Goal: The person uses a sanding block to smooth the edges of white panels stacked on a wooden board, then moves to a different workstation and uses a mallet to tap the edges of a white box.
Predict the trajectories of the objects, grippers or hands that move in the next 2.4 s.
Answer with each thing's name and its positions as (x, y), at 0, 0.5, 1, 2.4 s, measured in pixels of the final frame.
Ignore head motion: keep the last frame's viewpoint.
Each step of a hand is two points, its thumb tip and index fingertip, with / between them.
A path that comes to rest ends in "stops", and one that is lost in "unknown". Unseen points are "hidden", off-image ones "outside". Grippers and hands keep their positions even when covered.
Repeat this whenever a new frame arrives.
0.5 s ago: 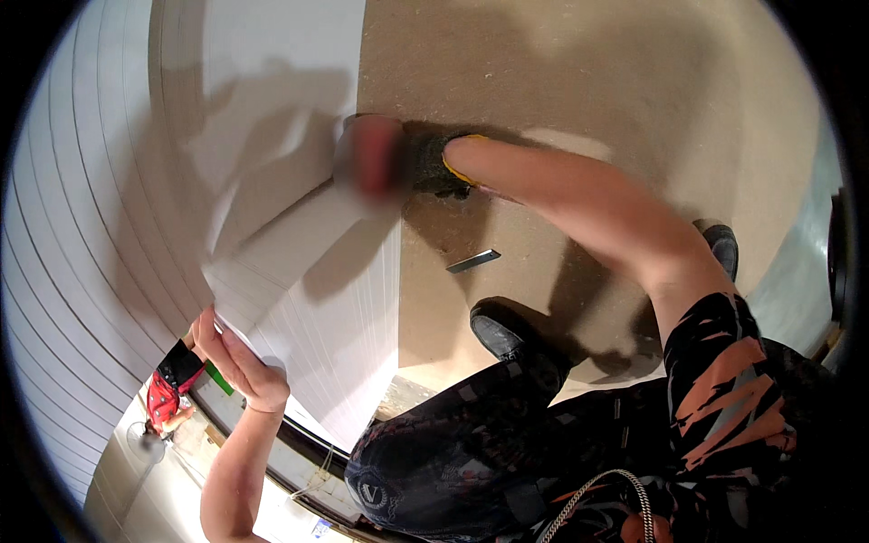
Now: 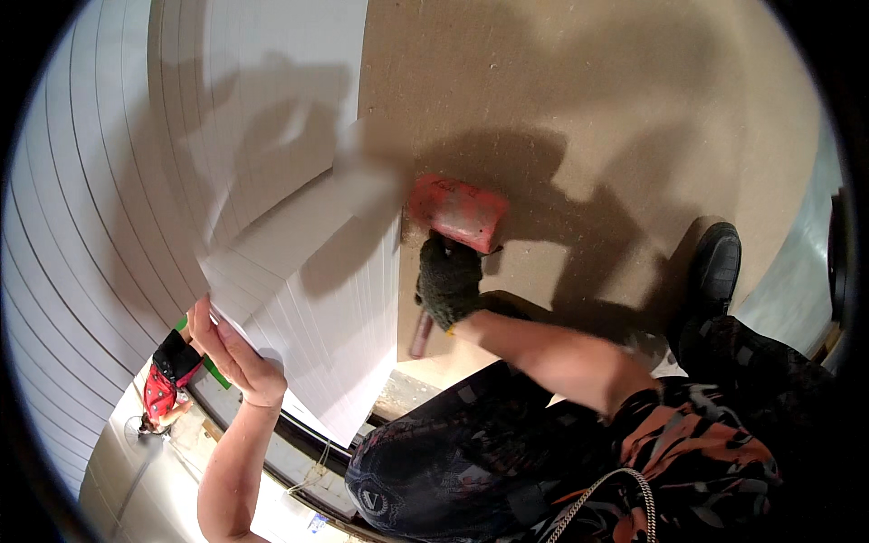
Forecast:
red rubber mallet: (456, 217) (420, 223) (418, 228) (402, 249)
right hand: (409, 264)/(417, 253) (402, 264)/(406, 258) (401, 260)/(406, 261) (397, 288)/(402, 290)

